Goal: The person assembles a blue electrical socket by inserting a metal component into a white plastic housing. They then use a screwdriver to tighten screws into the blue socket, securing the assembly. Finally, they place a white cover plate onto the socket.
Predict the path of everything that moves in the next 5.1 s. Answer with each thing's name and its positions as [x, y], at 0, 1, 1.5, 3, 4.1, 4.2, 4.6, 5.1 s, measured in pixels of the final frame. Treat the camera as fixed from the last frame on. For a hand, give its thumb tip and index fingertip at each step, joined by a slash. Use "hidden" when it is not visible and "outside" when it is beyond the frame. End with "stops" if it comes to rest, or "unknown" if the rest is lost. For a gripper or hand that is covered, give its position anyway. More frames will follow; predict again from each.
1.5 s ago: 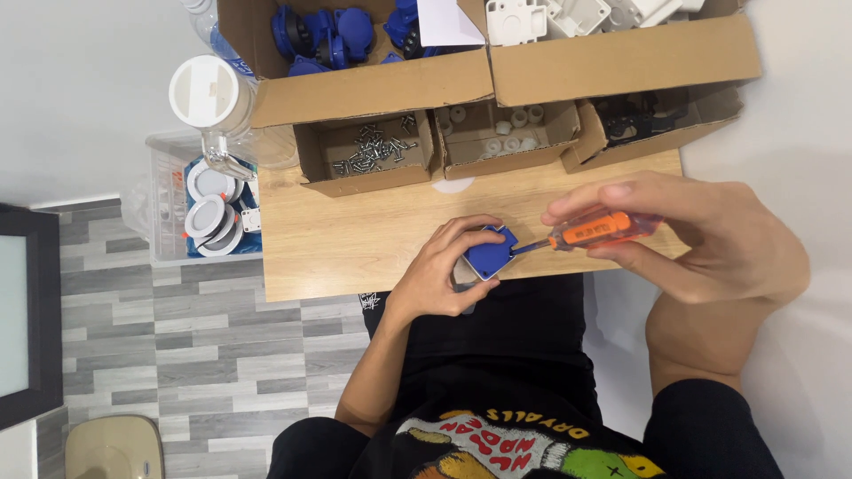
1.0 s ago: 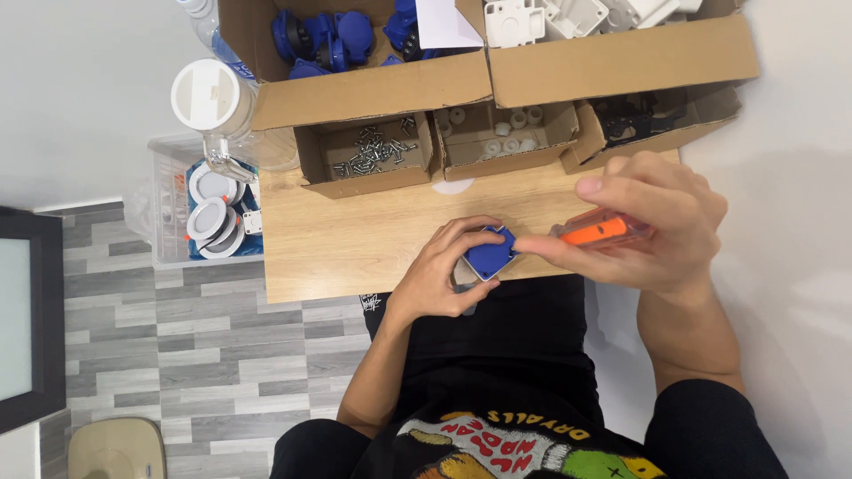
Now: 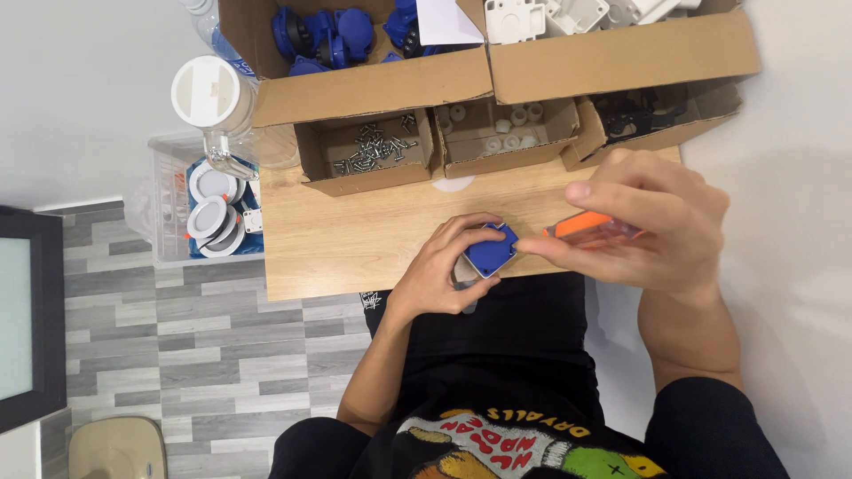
orange-handled screwdriver: [580, 230] [573, 244] [599, 224] [408, 113] [428, 85] [436, 87] [532, 28] outside
small silver screw: hidden hidden hidden hidden hidden hidden [352, 97] outside
left hand: [501, 279]/[504, 237] [507, 287]/[508, 238] [512, 287]/[504, 239] [566, 372]/[574, 356] [539, 393]/[554, 386] [568, 377]/[574, 384] [585, 255]/[599, 226] [396, 2]/outside
right hand: [520, 245]/[573, 194] [551, 271]/[570, 207] [576, 216]/[624, 154] [412, 132]/[407, 105] [443, 102]/[427, 60] [450, 101]/[434, 75] [593, 11]/outside outside

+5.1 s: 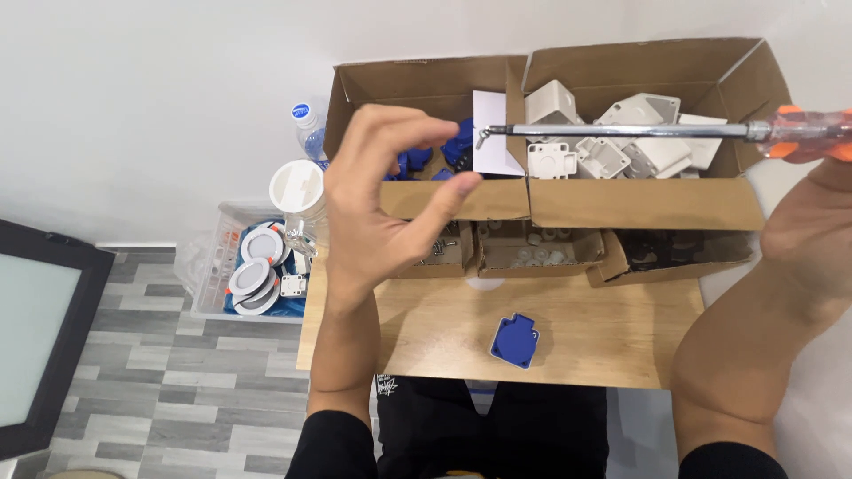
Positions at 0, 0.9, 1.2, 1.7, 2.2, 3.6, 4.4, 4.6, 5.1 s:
orange-handled screwdriver: [752, 132] [735, 155] [751, 175] [651, 258] [646, 266] [587, 276] [585, 272] [584, 271] [586, 279]
blue socket in white housing: [514, 341] [514, 341] [514, 341] [514, 341] [511, 335] [508, 325] stops
small silver screw: [482, 137] [472, 155] [502, 206] [563, 307] [559, 307] [540, 318] stops
left hand: [474, 168]/[450, 134] [472, 149]/[473, 136] [524, 202]/[506, 186] [526, 319]/[521, 294] [504, 353]/[533, 327] [534, 349]/[515, 299] stops
right hand: outside/[812, 151] outside/[807, 167] outside/[815, 157] [666, 262]/[653, 205] [658, 264]/[666, 212] [585, 267]/[594, 222] [523, 279]/[577, 219] [528, 299]/[577, 227] [575, 296]/[577, 235]

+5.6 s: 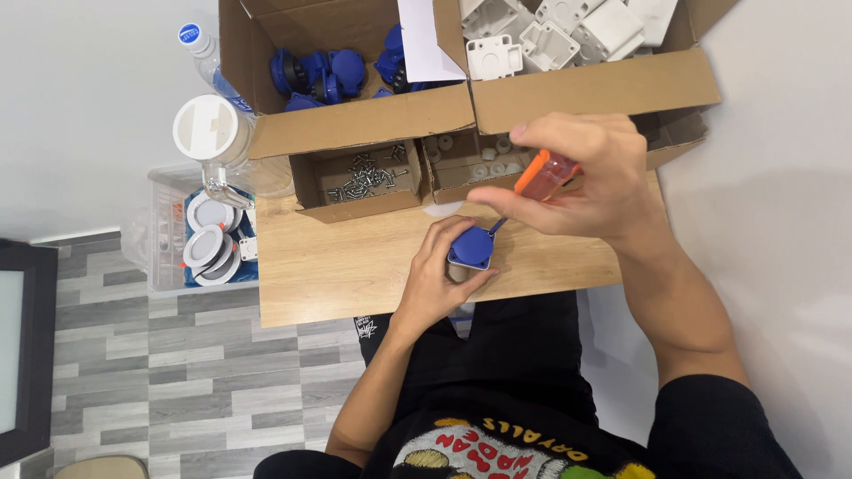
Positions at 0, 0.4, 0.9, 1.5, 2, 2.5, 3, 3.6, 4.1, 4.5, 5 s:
orange-handled screwdriver: [537, 182] [538, 187] [528, 174] [533, 196] [530, 183] [535, 189] [533, 186] [536, 200] [536, 184] [523, 198] [532, 187]
right hand: [469, 203]/[520, 138] [555, 193]/[513, 143] [484, 185]/[506, 126] [544, 210]/[514, 161] [469, 192]/[504, 135] [549, 198]/[506, 151] [479, 199]/[501, 144] [550, 201]/[499, 178] [491, 204]/[515, 151] [468, 234]/[497, 151] [509, 215]/[504, 152]

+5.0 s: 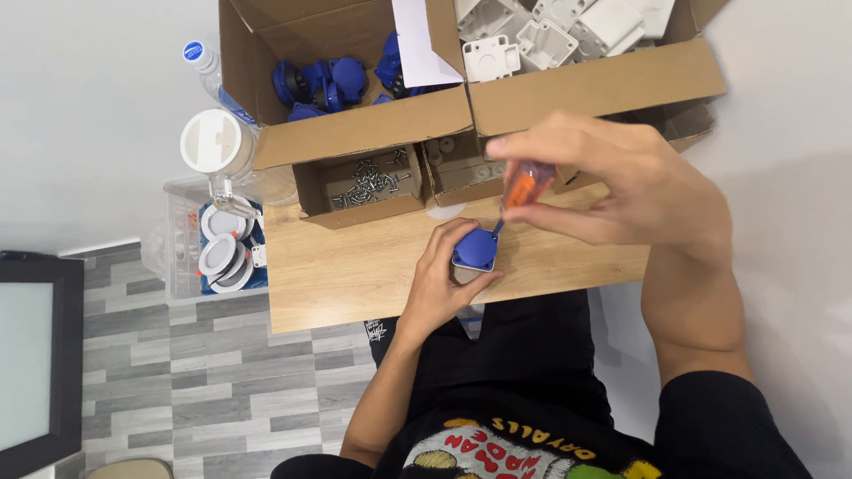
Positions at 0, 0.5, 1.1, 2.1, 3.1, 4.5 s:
orange-handled screwdriver: [523, 189] [520, 184] [479, 146] [443, 151] [553, 254] [564, 251]
small silver screw: hidden hidden hidden [354, 157] [416, 253] [426, 271]
left hand: [502, 274]/[477, 224] [499, 273]/[475, 225] [505, 286]/[479, 241] [502, 283]/[478, 228] [424, 258]/[416, 246] [431, 280]/[419, 276]
right hand: [503, 217]/[493, 155] [491, 201]/[492, 143] [495, 152]/[548, 104] [445, 152]/[473, 123] [601, 261]/[649, 242] [619, 243]/[650, 220]

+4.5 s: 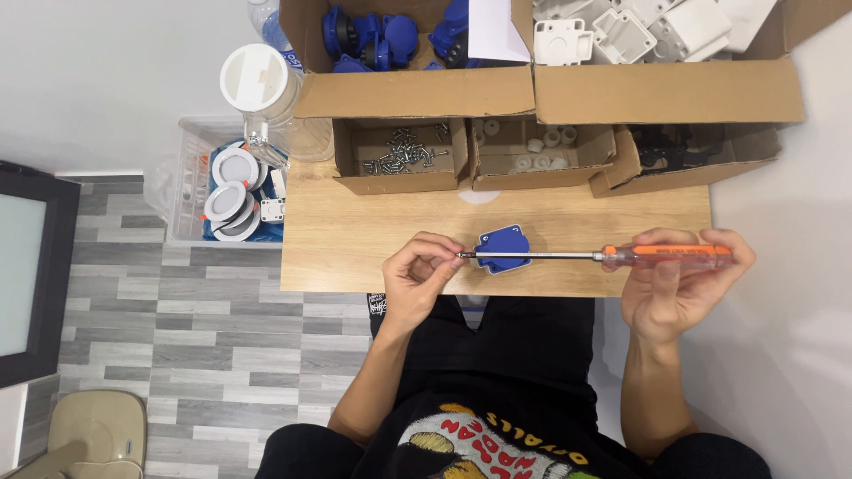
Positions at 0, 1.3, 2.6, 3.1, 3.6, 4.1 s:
orange-handled screwdriver: [607, 257] [664, 223] [637, 258] [640, 250] [634, 253] [629, 242]
blue socket in white housing: [503, 249] [508, 272] stops
small silver screw: [461, 254] [542, 267] [539, 270] [540, 281] [543, 299] [544, 296]
left hand: [463, 264]/[453, 258] [529, 307]/[522, 240] stops
right hand: [671, 259]/[705, 240] [679, 222]/[779, 172] [631, 276]/[696, 209] [579, 225]/[681, 203] [645, 271]/[670, 198] [555, 232]/[651, 182]

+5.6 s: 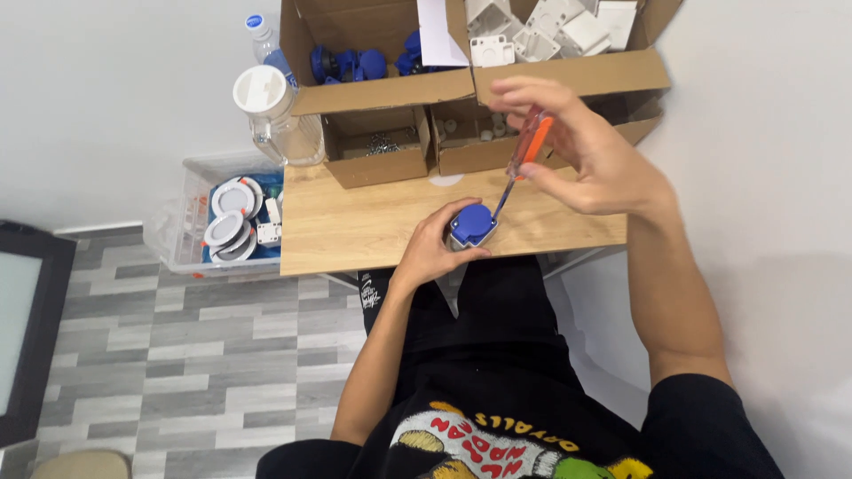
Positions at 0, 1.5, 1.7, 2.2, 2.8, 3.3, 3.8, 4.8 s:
orange-handled screwdriver: [524, 152] [525, 171] [530, 178] [529, 187] [598, 178] [470, 118] [444, 121] [567, 197]
blue socket in white housing: [471, 226] [471, 220] [472, 218] [472, 217] [469, 214] [467, 207] [465, 204] [461, 201]
left hand: [492, 255]/[479, 200] [491, 250]/[479, 201] [491, 249]/[479, 201] [492, 248]/[480, 199] [490, 247]/[475, 193] [492, 234]/[468, 188] [485, 230]/[463, 184] [424, 205]/[419, 184]
right hand: [522, 164]/[505, 100] [508, 189]/[518, 148] [495, 182]/[522, 155] [540, 205]/[522, 166] [627, 164]/[626, 172] [486, 131]/[511, 106] [442, 129]/[460, 106] [617, 189]/[647, 176]

